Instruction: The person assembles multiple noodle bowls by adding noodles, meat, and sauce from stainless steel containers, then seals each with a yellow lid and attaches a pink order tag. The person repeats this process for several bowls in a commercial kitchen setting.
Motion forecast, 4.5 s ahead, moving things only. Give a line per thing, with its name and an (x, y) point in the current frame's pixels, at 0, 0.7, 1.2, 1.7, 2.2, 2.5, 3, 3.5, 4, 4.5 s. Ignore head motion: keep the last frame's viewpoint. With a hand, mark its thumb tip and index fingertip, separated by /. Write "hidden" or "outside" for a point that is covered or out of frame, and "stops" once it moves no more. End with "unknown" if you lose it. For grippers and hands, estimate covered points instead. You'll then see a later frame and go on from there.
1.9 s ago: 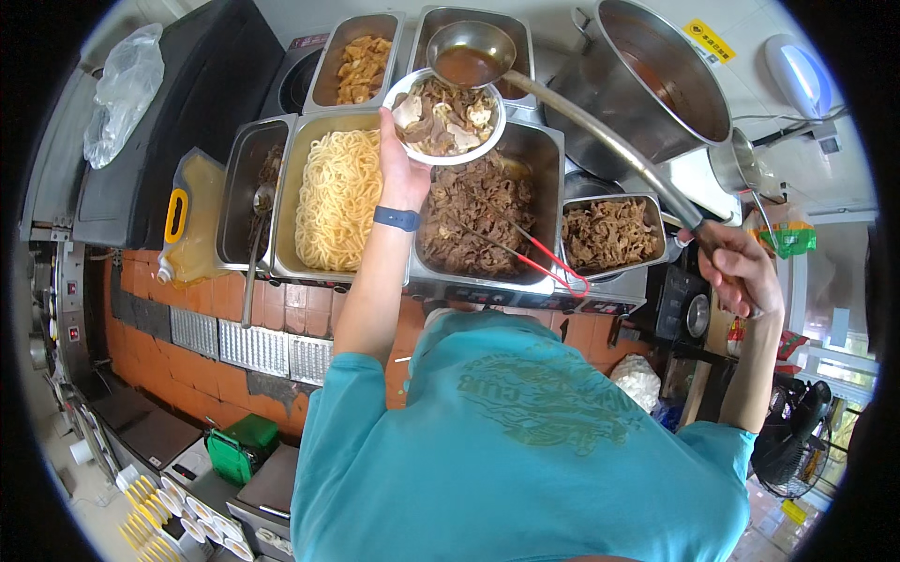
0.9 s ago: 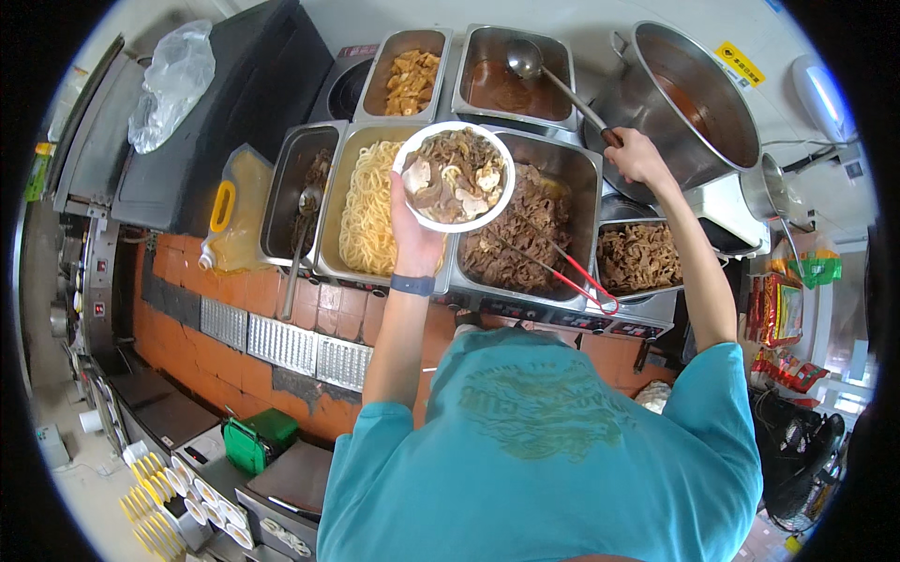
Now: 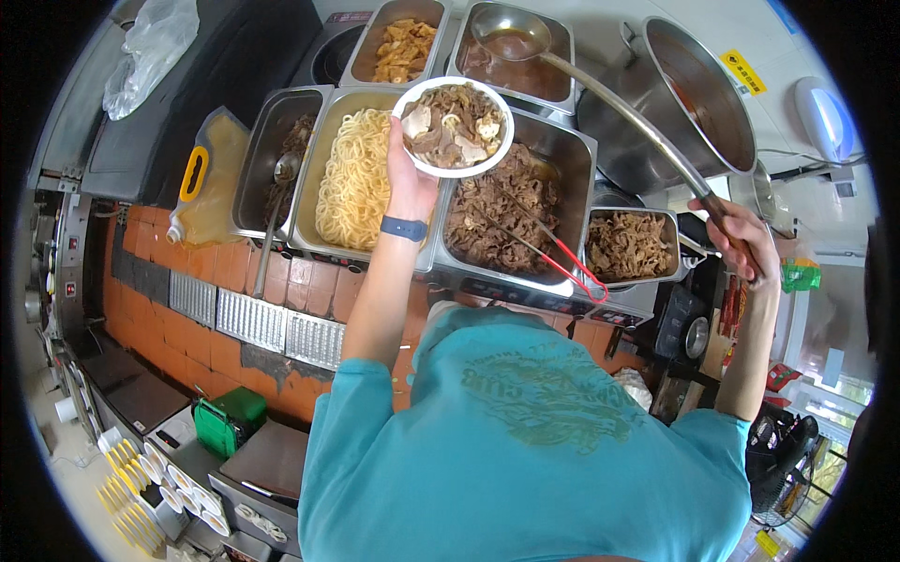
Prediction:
white bowl of noodles and meat: (453, 126) (469, 118) (439, 143) (379, 271) (308, 383) (251, 354) (229, 320) (244, 311) (253, 295) (257, 295)
long steel ladle: (619, 110) (605, 144) (565, 89) (540, 85) (500, 123) hidden hidden hidden hidden hidden
sauce pouch with yellow handle: (208, 180) (208, 180) (208, 180) (208, 180) (208, 180) (225, 199) (214, 206) (209, 241) (213, 245) (210, 271)
left hand: (392, 119)/(421, 108) (410, 100)/(439, 94) (374, 132)/(405, 119) (311, 292)/(341, 255) (278, 420)/(280, 388) (227, 383)/(234, 357) (212, 345)/(217, 326) (230, 335)/(232, 320) (238, 318)/(241, 303) (243, 318)/(246, 304)
right hand: (730, 217)/(697, 205) (705, 317)/(705, 270) (598, 147)/(600, 154) (601, 132)/(601, 116) (284, 138)/(287, 125) (224, 139)/(206, 145) (205, 130)/(191, 153) (197, 202)/(189, 224) (197, 223)/(196, 241) (210, 246)/(203, 259)

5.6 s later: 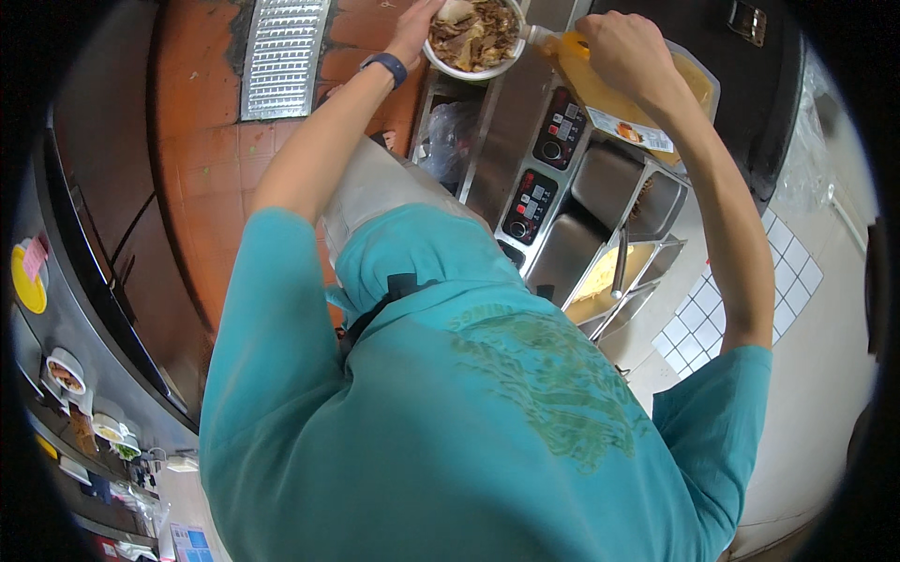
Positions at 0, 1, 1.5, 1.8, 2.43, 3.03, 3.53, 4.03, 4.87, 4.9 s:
white bowl of noodles and meat: (474, 34) (476, 34) (476, 32) (475, 33) (473, 36) (475, 55) (466, 40) (481, 39) (534, 25) (541, 25)
sauce pouch with yellow handle: (633, 101) (615, 86) (615, 85) (613, 85) (611, 82) (608, 85) (607, 90) (630, 104) (695, 141) (698, 143)
left hand: outside outside outside outside (440, 5)/outside (451, 24)/(458, 21) (430, 7)/(446, 5) (442, 3)/(460, 4) outside outside
right hand: (598, 41)/(587, 30) (566, 38)/(573, 35) (572, 20)/(572, 19) (572, 20)/(569, 18) (569, 20)/(567, 16) (565, 27)/(564, 23) (565, 38)/(565, 36) (607, 66)/(592, 52) (742, 176)/(743, 141) (745, 181)/(748, 146)

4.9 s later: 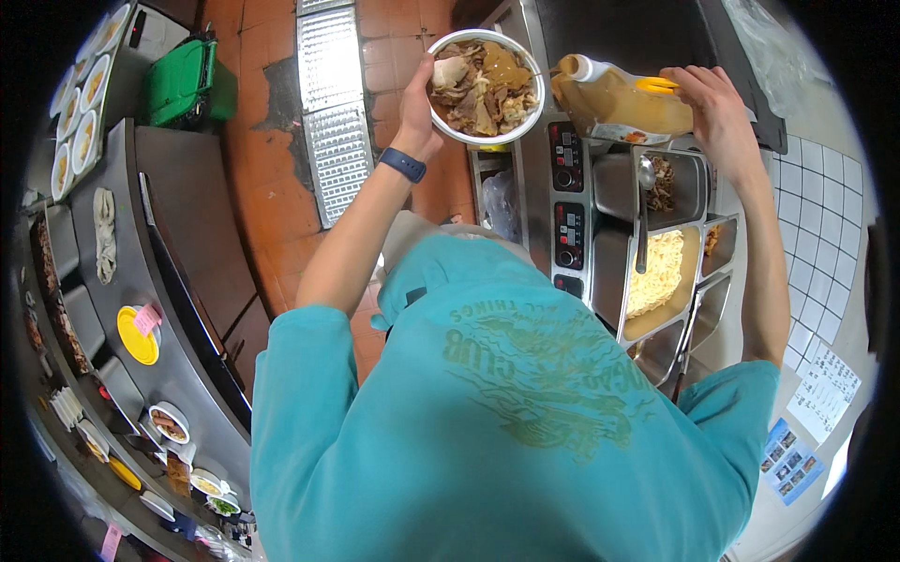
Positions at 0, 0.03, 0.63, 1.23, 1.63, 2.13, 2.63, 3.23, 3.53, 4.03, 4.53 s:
white bowl of noodles and meat: (482, 87) (485, 85) (504, 75) (396, 100) (353, 130) (362, 125) (378, 123) (424, 165) (442, 175) (437, 192) (441, 218)
sauce pouch with yellow handle: (623, 101) (627, 101) (665, 93) (620, 69) (617, 106) (696, 142) stops
large steel pan of sliced meat: (658, 354) (658, 354) (658, 354) (658, 354) (658, 354) (658, 354) (658, 354) (633, 366) (629, 370) (636, 369) (636, 369)
left hand: (426, 58)/(458, 58) (427, 54)/(460, 54) (443, 39)/(479, 40) (325, 86)/(358, 73) (286, 128)/(318, 107) (303, 113)/(333, 97) (326, 103)/(357, 93) (387, 148)/(412, 131) (408, 161)/(429, 142) (393, 183)/(415, 156) (393, 207)/(419, 183)
right hand: (692, 104)/(667, 72) (699, 105)/(674, 73) (750, 106)/(740, 76) (708, 79)/(703, 59) (683, 109)/(680, 93) (713, 165)/(718, 143) (665, 395)/(664, 396) (627, 394)/(621, 400) (630, 402)/(623, 407) (668, 330)/(671, 321) (655, 331)/(655, 324)

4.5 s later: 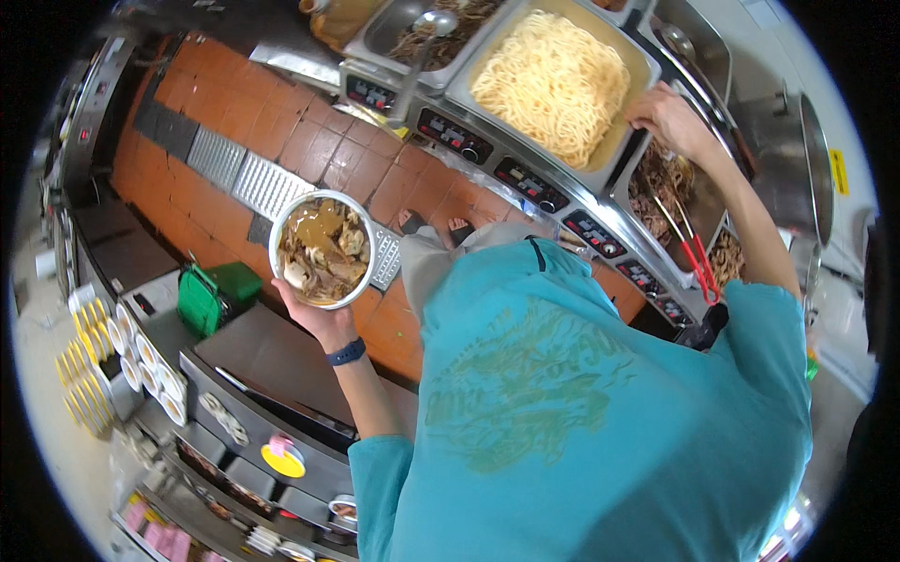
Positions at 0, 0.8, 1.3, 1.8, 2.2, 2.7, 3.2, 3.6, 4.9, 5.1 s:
white bowl of noodles and meat: (323, 250) (333, 280) (321, 328) (324, 431) (350, 495) (409, 512) (427, 511) (433, 514) (440, 557) (440, 557)
narrow steel pan of dark meat: (429, 31) (434, 28) (439, 45) (336, 319) hidden hidden hidden hidden hidden hidden
white paper tissue: hidden hidden hidden hidden hidden hidden hidden hidden outside (432, 545)
left hand: (275, 281)/(289, 248) (286, 318)/(296, 287) (293, 368)/(295, 335) (317, 462)/(310, 434) (366, 521)/(351, 499) (439, 539)/(427, 522) (462, 557)/(461, 557) outside outside (442, 549)/(438, 548)
right hand: (642, 124)/(634, 117) (486, 48)/(485, 41) outside (325, 398)/(328, 396) (333, 471)/(332, 470) (387, 501)/(387, 501) (411, 502)/(410, 502) (420, 506)/(421, 506) (435, 551)/(424, 550) (435, 542)/(427, 545)

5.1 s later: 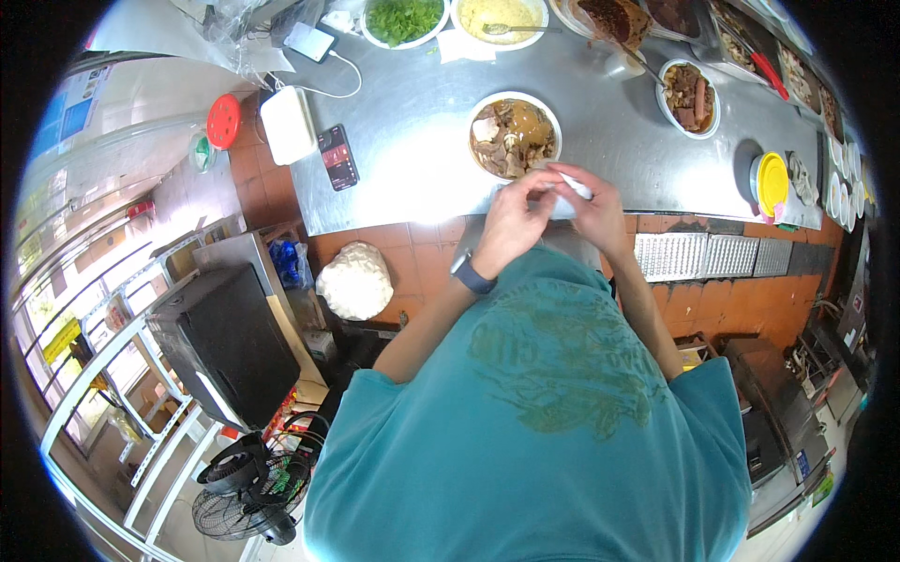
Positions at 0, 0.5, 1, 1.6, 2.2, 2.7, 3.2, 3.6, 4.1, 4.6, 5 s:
white bowl of noodles and meat: (513, 136) (512, 140) (514, 142) (511, 145) (507, 149) (503, 148) (500, 147) (506, 151) (507, 156) (510, 158) (516, 157)
white paper tissue: (571, 188) (560, 122) (556, 123) (532, 105) (530, 99) (518, 92) (517, 91) (534, 105) (509, 100) (524, 100) (522, 82)
left hand: (546, 190)/(552, 183) (462, 164)/(459, 153) (476, 161)/(470, 144) (472, 162)/(470, 151) (461, 163)/(463, 156) (455, 154)/(455, 145) (453, 153)/(453, 145) (457, 153)/(457, 146) (457, 155)/(462, 148) (461, 150)/(463, 144) (464, 157)/(466, 151)
right hand: (562, 187)/(560, 153) (552, 110)/(562, 104) (556, 115)/(555, 113) (546, 114)/(541, 108) (537, 114)/(536, 113) (529, 110)/(525, 109) (535, 114)/(526, 108) (543, 126)/(534, 119) (532, 117)/(521, 111) (540, 118)/(534, 118) (579, 96)/(577, 91)

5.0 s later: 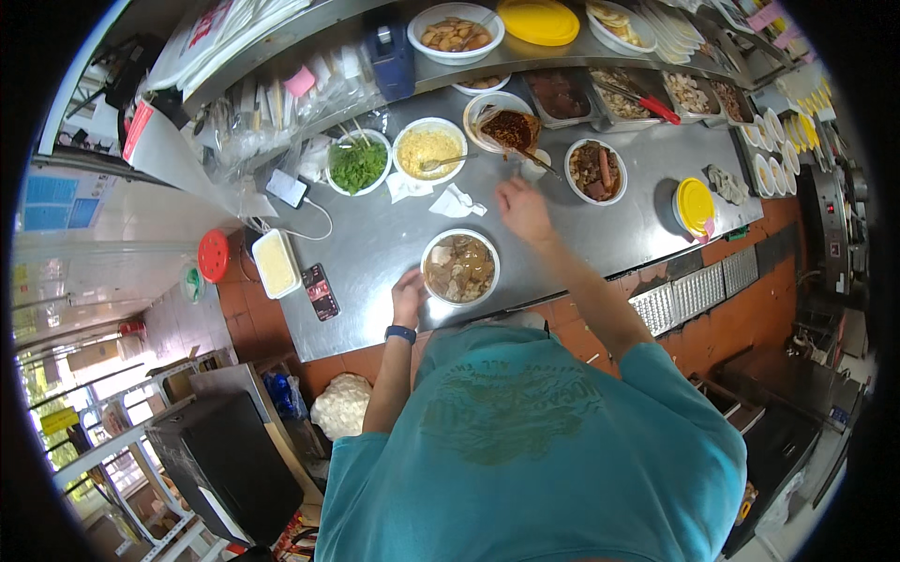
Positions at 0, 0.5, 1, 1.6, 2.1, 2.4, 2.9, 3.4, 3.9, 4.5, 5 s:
yellow plastic lid: (537, 20) (534, 18) (529, 19) (521, 20) (522, 101) (519, 204) (456, 261) (462, 264) (468, 264) (469, 258) (476, 256)
left hand: (420, 277)/(422, 271) (410, 288)/(412, 285) (396, 360)/(399, 356) (421, 415)/(422, 411) (400, 404)/(404, 401) (420, 302)/(405, 275) (423, 281)/(416, 269) (428, 275)/(428, 267) (446, 230)/(449, 231) (453, 287)/(441, 279) (467, 279)/(453, 273)
right hand: (500, 202)/(498, 198) (543, 31)/(542, 24) (537, 22)/(538, 12) (538, 26)/(537, 17) unknown

